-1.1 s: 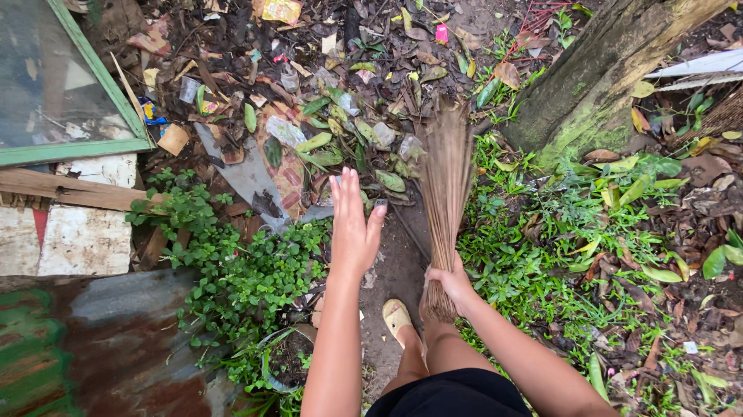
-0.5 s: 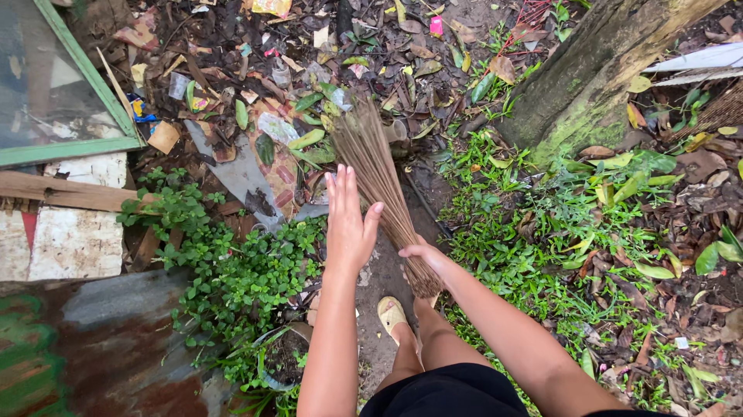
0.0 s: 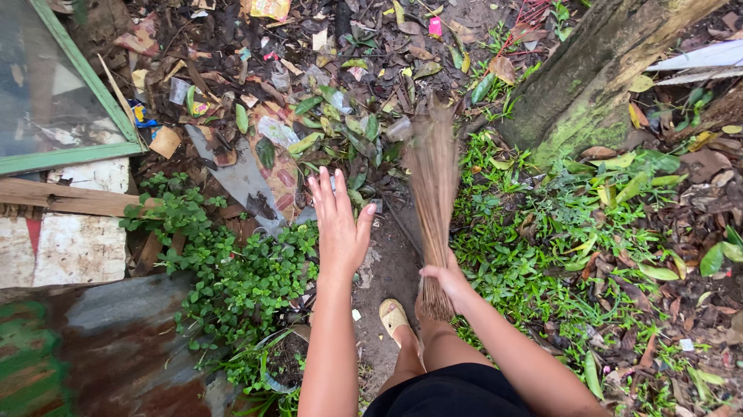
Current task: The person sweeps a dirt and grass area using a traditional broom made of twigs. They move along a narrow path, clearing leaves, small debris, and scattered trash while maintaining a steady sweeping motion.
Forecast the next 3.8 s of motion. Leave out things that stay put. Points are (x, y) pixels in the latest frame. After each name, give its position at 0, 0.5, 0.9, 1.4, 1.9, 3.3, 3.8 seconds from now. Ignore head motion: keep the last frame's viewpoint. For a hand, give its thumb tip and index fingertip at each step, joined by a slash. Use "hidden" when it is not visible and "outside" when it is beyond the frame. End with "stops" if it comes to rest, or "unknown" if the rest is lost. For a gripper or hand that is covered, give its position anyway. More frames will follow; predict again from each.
twig broom: (434, 214) (394, 209) (384, 199) (427, 203) (365, 172) (392, 224) (386, 222)
left hand: (374, 203)/(336, 172) (367, 205)/(330, 176) (366, 201)/(330, 171) (359, 206)/(323, 178) (366, 199)/(331, 171) (366, 193)/(330, 167) (340, 190)/(304, 164)
right hand: (426, 273)/(439, 249) (407, 254)/(406, 240) (426, 272)/(421, 241) (424, 224)/(420, 233) (406, 234)/(399, 213) (422, 279)/(414, 260) (388, 248)/(385, 260)

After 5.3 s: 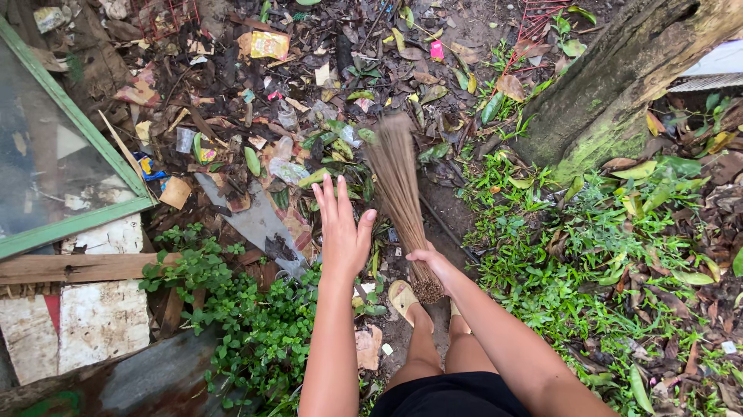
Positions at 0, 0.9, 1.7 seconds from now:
twig broom: (405, 211) (440, 218) (418, 194)
left hand: (373, 207)/(340, 178) (369, 202)/(336, 170) (380, 191)/(347, 158)
right hand: (410, 256)/(412, 239) (427, 247)/(428, 249) (424, 274)/(439, 238)

